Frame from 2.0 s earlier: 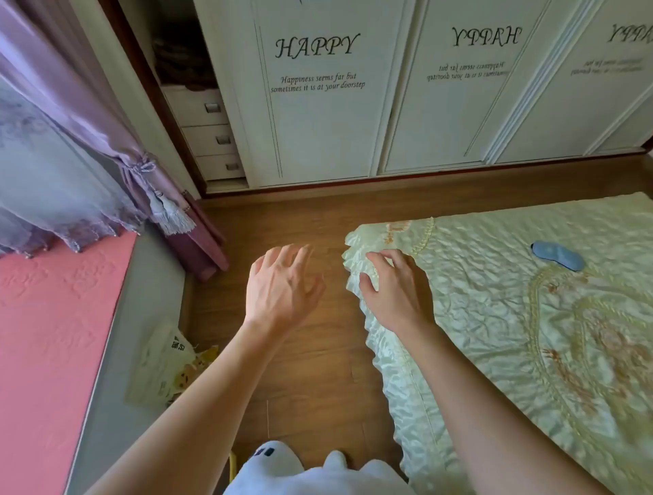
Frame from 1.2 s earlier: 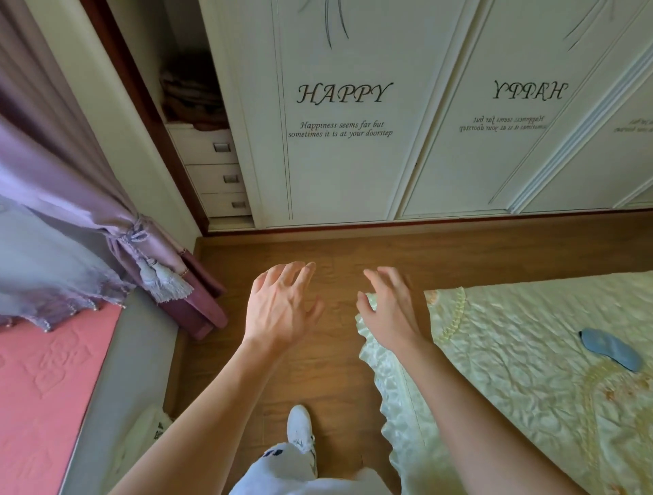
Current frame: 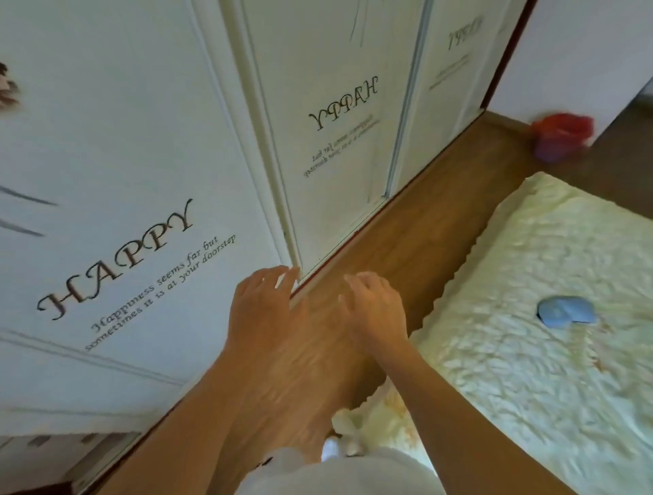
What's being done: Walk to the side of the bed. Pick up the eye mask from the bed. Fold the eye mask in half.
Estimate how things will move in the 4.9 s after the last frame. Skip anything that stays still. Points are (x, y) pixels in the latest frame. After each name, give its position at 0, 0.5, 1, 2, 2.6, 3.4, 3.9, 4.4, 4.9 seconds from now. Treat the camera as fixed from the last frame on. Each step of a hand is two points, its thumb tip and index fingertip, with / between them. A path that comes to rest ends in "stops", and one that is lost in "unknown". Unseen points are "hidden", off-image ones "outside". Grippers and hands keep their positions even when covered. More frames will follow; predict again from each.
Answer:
light blue eye mask: (565, 311) (565, 311) (565, 311) (565, 311) (565, 311) (569, 315) (635, 277) outside outside
left hand: (303, 297)/(294, 276) (361, 211)/(359, 199) (410, 161)/(416, 151) (599, 214)/(612, 219) (555, 267)/(571, 276) (578, 307)/(573, 317) (622, 278)/(631, 281) outside outside
right hand: (339, 295)/(346, 280) (388, 232)/(398, 225) (429, 197)/(439, 194) (589, 258)/(607, 265) (558, 296)/(578, 305) (542, 318)/(557, 321) (652, 286)/outside outside outside

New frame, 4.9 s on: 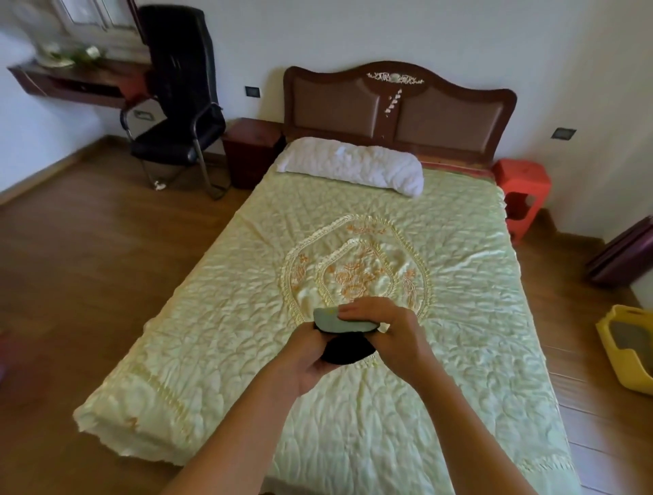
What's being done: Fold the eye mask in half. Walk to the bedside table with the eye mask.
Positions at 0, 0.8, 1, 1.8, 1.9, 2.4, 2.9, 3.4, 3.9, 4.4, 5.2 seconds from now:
light blue eye mask: (345, 331) (329, 322) (325, 326) (212, 407) (190, 449) outside outside outside outside outside outside
left hand: (348, 328)/(355, 326) (335, 320)/(334, 311) (334, 324)/(330, 316) (215, 402)/(209, 393) (192, 442)/(182, 431) outside outside outside outside outside outside/(7, 145)
right hand: (367, 333)/(342, 314) (365, 315)/(361, 293) (355, 325)/(351, 315) (249, 381)/(234, 394) (222, 413)/(209, 430) outside outside outside outside outside (8, 145)/(9, 152)

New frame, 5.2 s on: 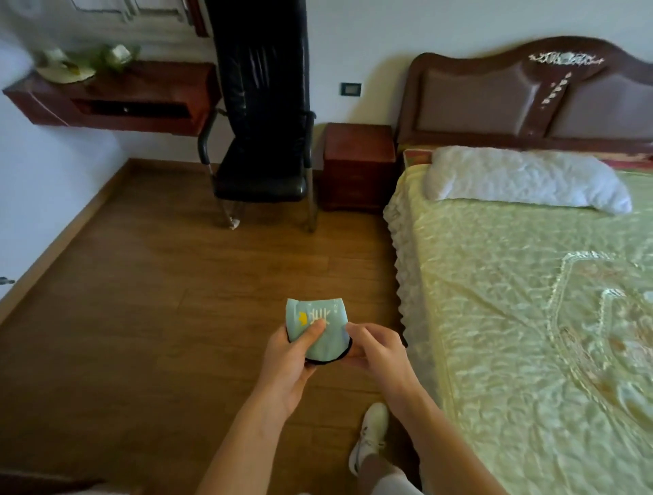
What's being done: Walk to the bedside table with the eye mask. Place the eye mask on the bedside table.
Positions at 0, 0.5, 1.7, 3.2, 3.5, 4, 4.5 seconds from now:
light blue eye mask: (317, 329) (376, 194) (373, 80) (359, 104) (358, 130) stops
left hand: (324, 325)/(320, 318) (382, 187)/(374, 190) (376, 73)/(373, 77) (359, 103)/(358, 106) (359, 130)/(357, 129) (360, 136)/(351, 134) (365, 141)/(361, 136)
right hand: (347, 327)/(335, 334) (398, 192)/(388, 200) (385, 74)/(379, 82) (373, 102)/(375, 105) (372, 136)/(375, 135) (371, 146)/(373, 144) (371, 150)/(373, 145)

